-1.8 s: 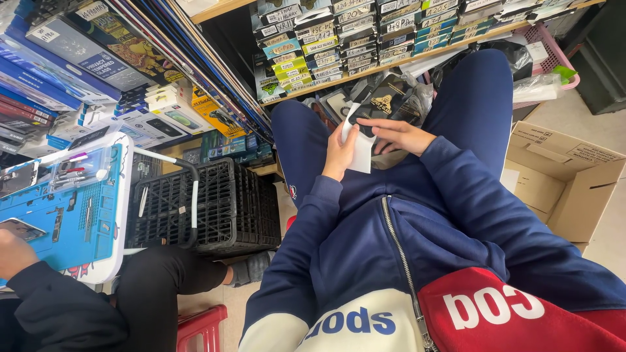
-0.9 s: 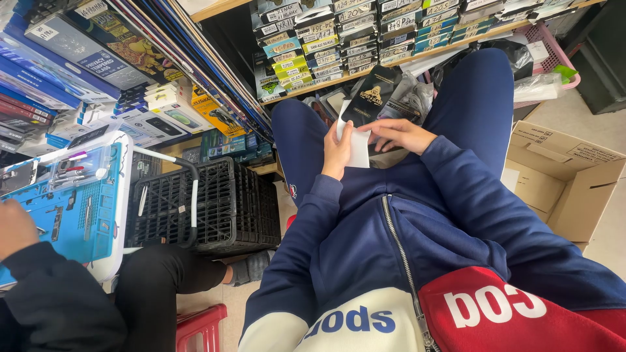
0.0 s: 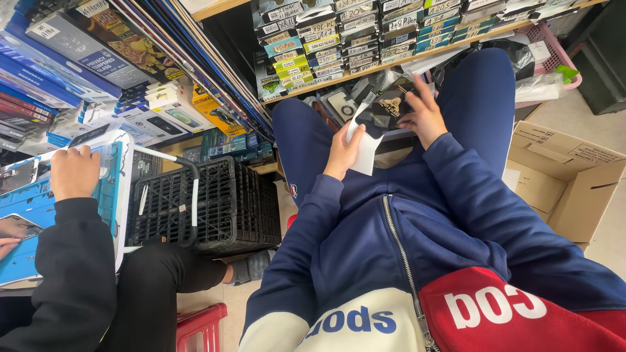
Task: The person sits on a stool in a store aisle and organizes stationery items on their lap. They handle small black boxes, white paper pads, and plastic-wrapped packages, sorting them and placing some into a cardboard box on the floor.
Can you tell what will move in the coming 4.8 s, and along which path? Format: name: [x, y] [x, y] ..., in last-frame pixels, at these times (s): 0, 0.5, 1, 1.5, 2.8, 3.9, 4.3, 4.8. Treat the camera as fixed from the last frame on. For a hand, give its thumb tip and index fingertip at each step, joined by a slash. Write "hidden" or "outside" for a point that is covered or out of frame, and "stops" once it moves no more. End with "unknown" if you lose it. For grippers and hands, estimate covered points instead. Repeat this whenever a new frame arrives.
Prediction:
black screen protector with gold print: [387, 108] [393, 102] [420, 80] [407, 81] [393, 92] hidden hidden hidden
white paper sleeves: [364, 147] [369, 149] [372, 144] [372, 143] [375, 137] [373, 134] [391, 111] [515, 102]
left hand: [364, 126]/[366, 130] [374, 129]/[374, 132] [372, 129]/[371, 136] [369, 126]/[370, 134] [371, 129]/[371, 133] [370, 128]/[372, 131] [358, 123]/[366, 130] [377, 137]/[384, 143]
right hand: [408, 94]/[414, 76] [397, 97]/[398, 93] [430, 81]/[426, 78] [417, 82]/[415, 80] [402, 97]/[410, 79] [379, 113]/[377, 101] [409, 92]/[413, 88] [553, 108]/[565, 89]

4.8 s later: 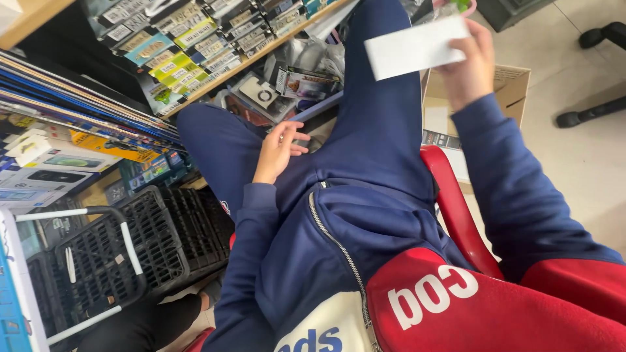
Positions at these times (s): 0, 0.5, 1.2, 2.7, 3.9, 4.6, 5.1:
white paper sleeves: [418, 48] [465, 155] [452, 163] [473, 84] [261, 132] [251, 132] [242, 140]
printed screen protector box: [306, 84] [306, 84] [306, 84] [306, 84] [306, 84] [289, 77] [280, 123]
left hand: [293, 125]/[304, 127] [296, 127]/[306, 128] [298, 127]/[308, 128] [290, 125]/[303, 126] [254, 115]/[270, 114] [248, 112]/[256, 110] [233, 113]/[231, 117]
right hand: [453, 46]/[459, 22] [484, 156]/[493, 149] [460, 159]/[475, 165] [486, 83]/[491, 68] [298, 92]/[298, 80] [284, 84]/[278, 89] [282, 132]/[268, 112]

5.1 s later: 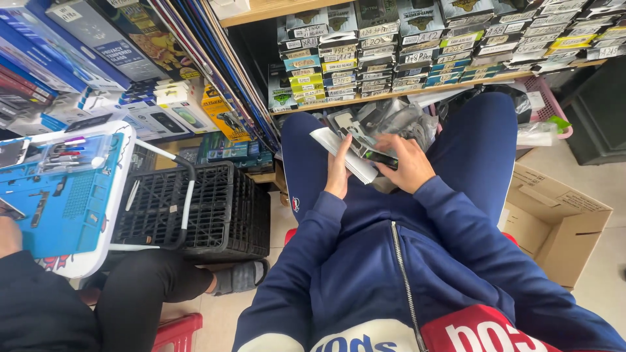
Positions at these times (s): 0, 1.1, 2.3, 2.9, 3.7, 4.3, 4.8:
white paper sleeves: [343, 154] [330, 151] [346, 147] [366, 142] stops
printed screen protector box: [379, 155] [402, 145] [393, 155] [395, 146] stops
left hand: [356, 131]/[338, 134] [327, 144]/[334, 132] [374, 146]/[359, 133] [371, 141]/[365, 124] [366, 146]/[368, 129] [372, 146]/[374, 136] [373, 146]/[375, 133]
right hand: [378, 163]/[378, 142] [391, 157]/[381, 121] [373, 173]/[372, 135] [375, 164]/[382, 128] stops

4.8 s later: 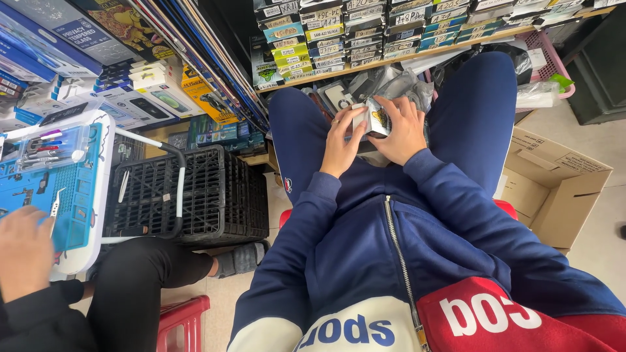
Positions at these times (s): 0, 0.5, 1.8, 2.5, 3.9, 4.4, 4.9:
left hand: [363, 121]/[365, 107] [367, 123]/[365, 106] [370, 127]/[365, 111] [368, 126]/[364, 115] [364, 121]/[363, 92] [361, 122]/[364, 94] [363, 121]/[369, 97]

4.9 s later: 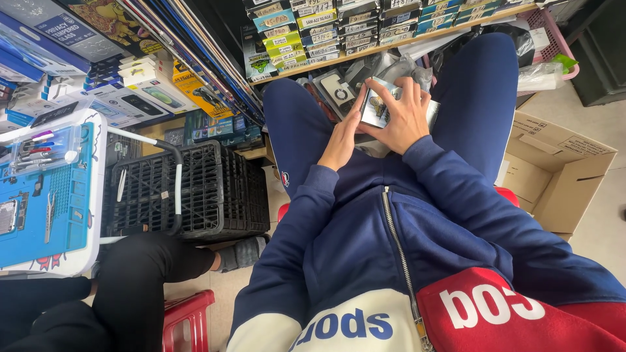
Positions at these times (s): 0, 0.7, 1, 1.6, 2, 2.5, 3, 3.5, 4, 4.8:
printed screen protector box: [395, 107] [393, 95] stops
left hand: [357, 110]/[364, 85] [361, 114]/[367, 93] [361, 114]/[372, 101] [366, 116]/[374, 97] [363, 113]/[362, 89] [364, 115]/[366, 90] [365, 115]/[364, 89] [364, 115]/[372, 95] [364, 116]/[363, 88] [370, 117]/[374, 87]
right hand: [357, 128]/[368, 79] [364, 114]/[383, 75] [363, 112]/[382, 72] [363, 113]/[381, 79] [365, 110]/[392, 66] [364, 111]/[391, 67] [365, 112]/[391, 68] stops

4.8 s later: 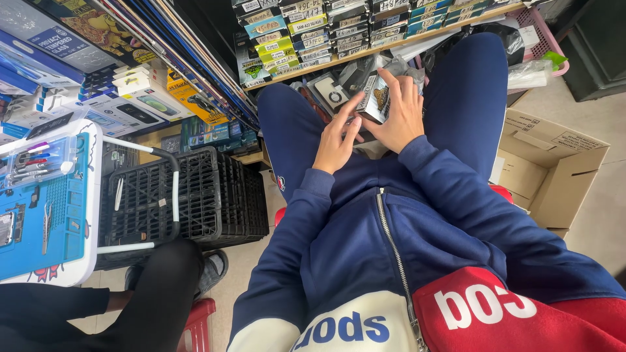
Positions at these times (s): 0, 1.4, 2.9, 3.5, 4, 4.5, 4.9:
printed screen protector box: [381, 98] [380, 98] [379, 99] [378, 99] [371, 114] [362, 99] [466, 67]
left hand: [360, 118]/[363, 88] [358, 120]/[356, 92] [360, 120]/[357, 92] [359, 120]/[357, 92] [365, 120]/[356, 100] [331, 109]/[336, 101] [341, 111]/[351, 102]
right hand: [359, 118]/[380, 70] [360, 117]/[379, 71] [361, 119]/[378, 72] [360, 119]/[378, 71] [355, 138]/[356, 89] [380, 91]/[404, 64] [492, 60]/[508, 44]

